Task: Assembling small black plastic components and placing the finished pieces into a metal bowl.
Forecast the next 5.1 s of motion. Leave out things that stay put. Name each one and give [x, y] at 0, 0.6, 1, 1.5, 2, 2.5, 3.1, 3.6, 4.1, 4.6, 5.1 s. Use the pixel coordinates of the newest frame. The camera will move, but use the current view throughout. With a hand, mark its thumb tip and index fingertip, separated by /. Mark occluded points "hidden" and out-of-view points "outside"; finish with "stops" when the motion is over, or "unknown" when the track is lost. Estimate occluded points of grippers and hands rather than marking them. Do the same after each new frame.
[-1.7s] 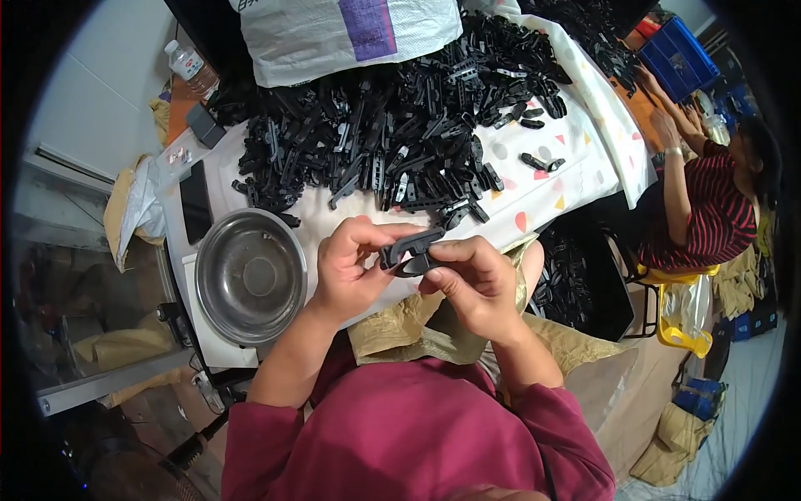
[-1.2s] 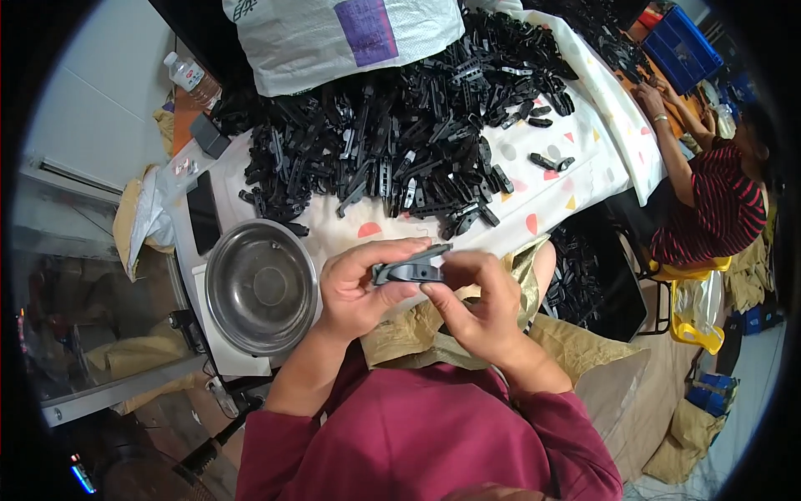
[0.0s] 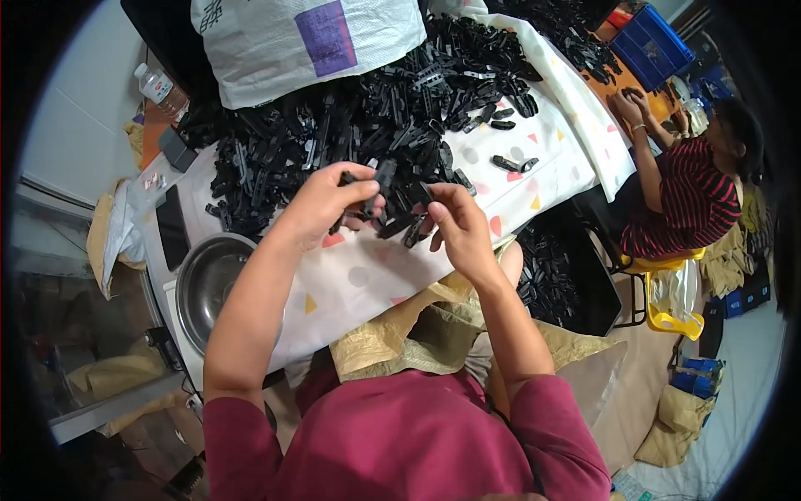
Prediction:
long black plastic clip part: [383, 178] [391, 225] [324, 175] hidden hidden hidden hidden hidden hidden hidden hidden
short black plastic clip part: [423, 195] [405, 235] hidden hidden hidden hidden hidden hidden hidden hidden hidden
long black plastic clip part: hidden hidden hidden hidden [382, 210] [385, 242] [247, 286] hidden hidden hidden hidden
short black plastic clip part: hidden hidden hidden [415, 232] [426, 213] [389, 255] hidden hidden hidden hidden hidden
long black plastic clip part: hidden hidden hidden hidden hidden hidden hidden hidden [361, 188] [360, 243] [344, 263]
short black plastic clip part: hidden hidden hidden hidden hidden hidden hidden hidden [395, 217] [370, 260] [354, 272]
left hand: [373, 179]/[373, 180] [399, 251]/[392, 215] [340, 198]/[339, 158] [394, 230]/[393, 224] [381, 228]/[378, 226] [391, 272]/[383, 239] [261, 285]/[245, 258] [338, 182]/[328, 175] [354, 195]/[347, 186] [358, 255]/[348, 233] [347, 292]/[336, 253]
right hand: [430, 205]/[421, 199] [412, 241]/[423, 207] [709, 189]/[690, 153] [433, 235]/[426, 227] [429, 230]/[430, 221] [392, 268]/[403, 243] [401, 258]/[409, 230] [391, 221]/[402, 204] [411, 215]/[404, 216] [386, 268]/[396, 258] [362, 285]/[374, 246]

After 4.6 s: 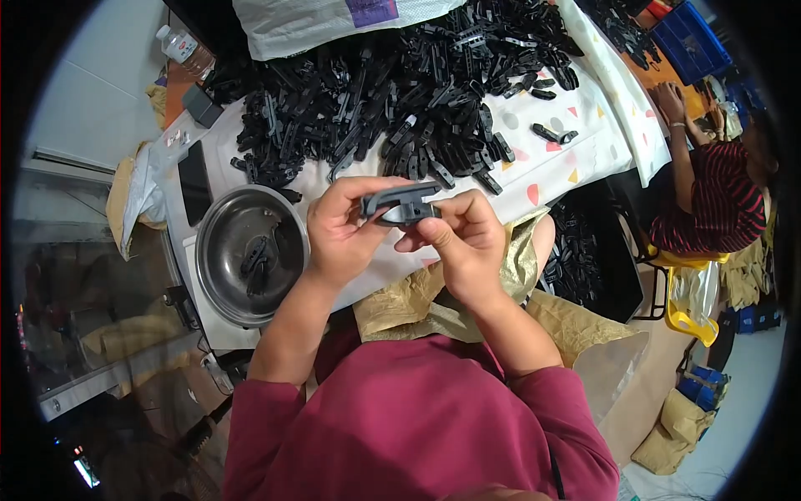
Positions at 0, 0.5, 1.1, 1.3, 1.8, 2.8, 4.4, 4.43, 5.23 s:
long black plastic clip part: [399, 195] [381, 214] hidden hidden hidden hidden hidden hidden hidden
short black plastic clip part: [408, 214] [391, 225] hidden hidden hidden hidden hidden hidden hidden
long black plastic clip part: hidden hidden hidden hidden [383, 149] [413, 192] [332, 148] [325, 148] [305, 183]
short black plastic clip part: hidden hidden [390, 178] [387, 170] [405, 178] [424, 204] hidden hidden hidden
left hand: [395, 208]/[387, 184] [382, 245]/[373, 204] [358, 159]/[341, 157] [345, 169]/[334, 161] [368, 165]/[369, 158] [415, 243]/[405, 187] [346, 162]/[338, 156] [346, 161]/[338, 155] [343, 177]/[326, 158]
right hand: [425, 223]/[435, 214] [397, 240]/[413, 199] [403, 188]/[401, 177] [396, 182]/[392, 173] [415, 187]/[406, 153] [439, 210]/[443, 200] [397, 198]/[394, 182] [398, 194]/[397, 179] [385, 194]/[381, 177]

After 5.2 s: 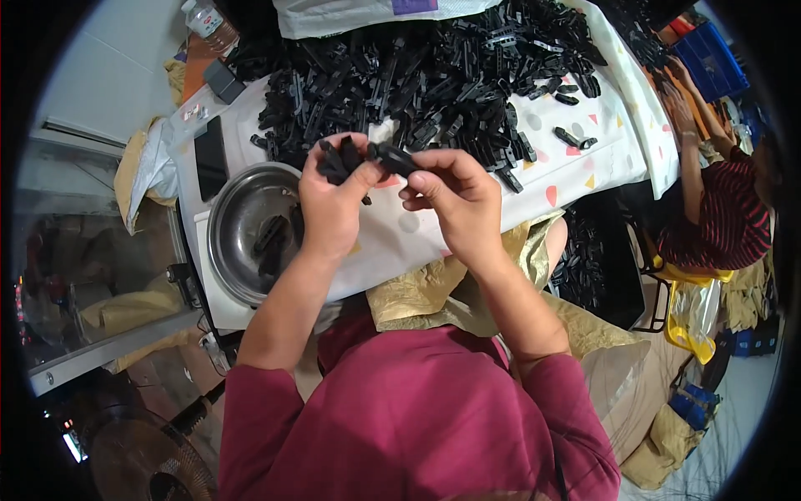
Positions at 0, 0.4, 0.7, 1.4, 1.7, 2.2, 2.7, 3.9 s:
long black plastic clip part: [335, 163] [342, 197] [311, 194] hidden hidden hidden hidden hidden
long black plastic clip part: [354, 155] [403, 179] [371, 200] hidden hidden hidden hidden hidden
short black plastic clip part: [396, 160] [404, 194] [380, 221] hidden hidden hidden hidden hidden
long black plastic clip part: hidden hidden hidden hidden hidden [365, 135] [410, 172] hidden
short black plastic clip part: hidden hidden hidden hidden [456, 137] [434, 160] [419, 193] hidden
left hand: [374, 160]/[358, 140] [396, 217]/[374, 180] [352, 236]/[344, 187] [373, 148]/[366, 143] [363, 128]/[354, 126] [348, 132]/[353, 129] [405, 153]/[416, 162] [376, 169]/[367, 159]
right hand: [416, 181]/[413, 164] [416, 210]/[428, 186] [380, 247]/[401, 207] [441, 134]/[430, 120] [452, 147]/[456, 129] [448, 165]/[449, 155] [443, 193]/[443, 178] [438, 143]/[434, 134]

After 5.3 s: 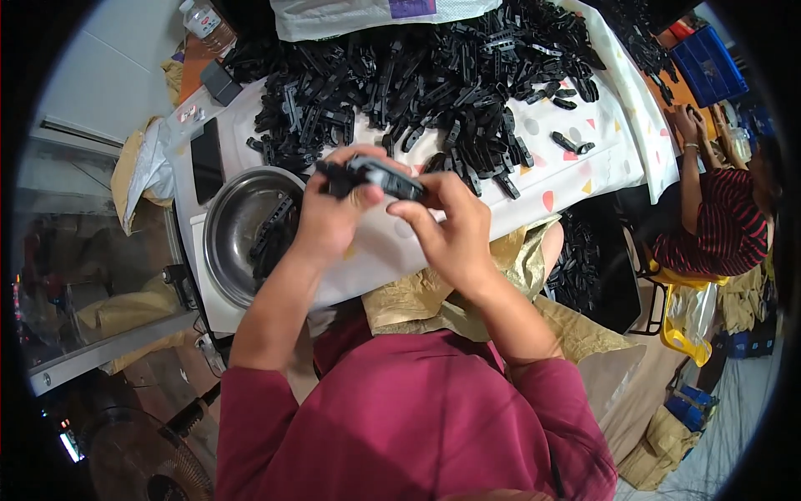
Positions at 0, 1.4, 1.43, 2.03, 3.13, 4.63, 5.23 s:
long black plastic clip part: hidden [384, 132] [385, 129] hidden [411, 194] hidden hidden
short black plastic clip part: hidden hidden hidden [469, 151] [423, 211] hidden hidden
long black plastic clip part: hidden hidden hidden hidden hidden [396, 170] [382, 207]
short black plastic clip part: hidden hidden hidden hidden hidden [405, 185] [393, 221]
left hand: [374, 195]/[375, 155] [392, 136]/[371, 124] [394, 133]/[373, 121] [391, 112]/[387, 107] [413, 235]/[408, 186] [390, 180]/[389, 148] [385, 241]/[383, 191]
right hand: [394, 215]/[413, 182] [427, 175]/[434, 170] [428, 176]/[434, 170] [471, 160]/[464, 147] [424, 218]/[436, 183] [413, 201]/[420, 178] [400, 228]/[420, 196]

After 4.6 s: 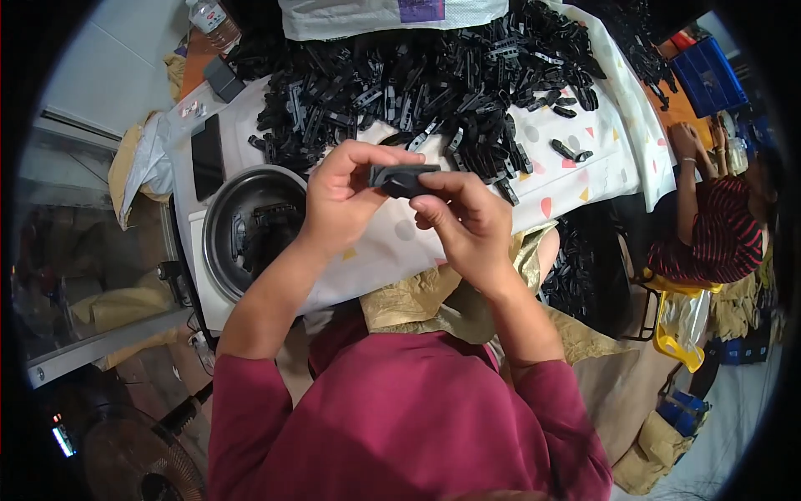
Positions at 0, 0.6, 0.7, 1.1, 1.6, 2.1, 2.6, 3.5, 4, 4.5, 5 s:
long black plastic clip part: [402, 172] [388, 208] [385, 200] [331, 132] [338, 145] [348, 166] [362, 189] hidden hidden hidden hidden
short black plastic clip part: [411, 187] [398, 222] [395, 216] hidden hidden hidden hidden hidden hidden hidden hidden
long black plastic clip part: hidden hidden hidden hidden [382, 87] [413, 147] [413, 164] hidden hidden hidden hidden
short black plastic clip part: hidden hidden hidden hidden [419, 146] [404, 180] [416, 180] hidden hidden hidden hidden
long black plastic clip part: hidden hidden hidden hidden hidden hidden hidden hidden [414, 152] [424, 163] [295, 226]
short black plastic clip part: [397, 139] [397, 139] [397, 139] [397, 139] [397, 139] hidden hidden [418, 160] [421, 171] [425, 180] hidden
left hand: [396, 181]/[396, 149] [390, 242]/[390, 192] [383, 233]/[384, 185] [345, 117]/[347, 109] [386, 95]/[373, 89] [388, 162]/[370, 138] [411, 194]/[403, 154] [372, 100]/[364, 96] [403, 140]/[409, 145] [414, 182]/[411, 166] [301, 260]/[290, 227]
right hand: [418, 202]/[425, 181] [404, 230]/[426, 198] [400, 227]/[426, 188] [432, 166]/[431, 147] [426, 150]/[422, 139] [428, 187]/[437, 164] [426, 194]/[443, 175] [420, 150]/[422, 132] [441, 180]/[443, 157] [435, 193]/[443, 179] [429, 205]/[445, 183]

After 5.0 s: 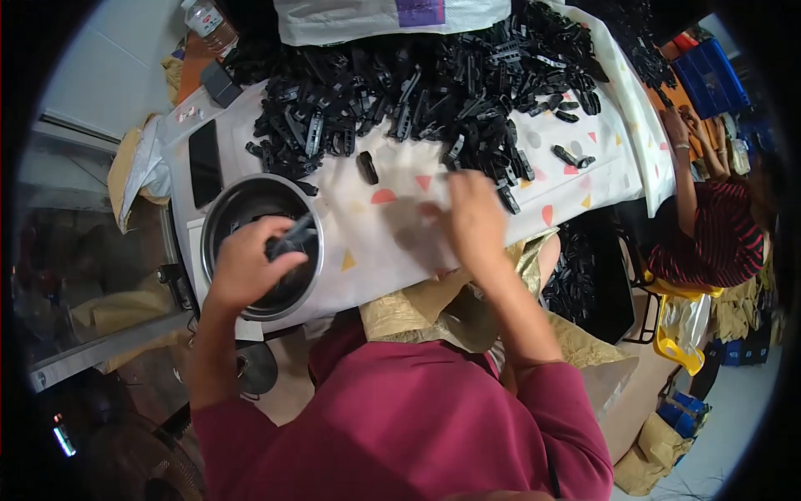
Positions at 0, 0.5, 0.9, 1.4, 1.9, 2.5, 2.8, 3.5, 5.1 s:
long black plastic clip part: hidden hidden [398, 134] [400, 198] [338, 176] [347, 174] [352, 173] hidden hidden
short black plastic clip part: hidden [464, 203] [453, 182] [410, 210] hidden hidden hidden hidden hidden
long black plastic clip part: hidden hidden hidden hidden hidden [370, 105] [395, 163] [378, 177] hidden
short black plastic clip part: [367, 168] [367, 168] [367, 168] [367, 168] [367, 168] [429, 147] [401, 181] [377, 185] hidden
left hand: [299, 271]/[288, 238] [371, 115]/[366, 114] [400, 145]/[395, 130] [403, 237]/[403, 191] [328, 179]/[332, 156] [388, 124]/[386, 125] [391, 184]/[379, 163] [362, 148]/[366, 145] [427, 214]/[427, 179]
right hand: [427, 213]/[444, 191] [466, 213]/[472, 201] [461, 197]/[453, 166] [425, 219]/[429, 187] [361, 194]/[374, 162] [437, 162]/[435, 143] [411, 196]/[411, 166] [395, 220]/[416, 188] [444, 201]/[464, 177]

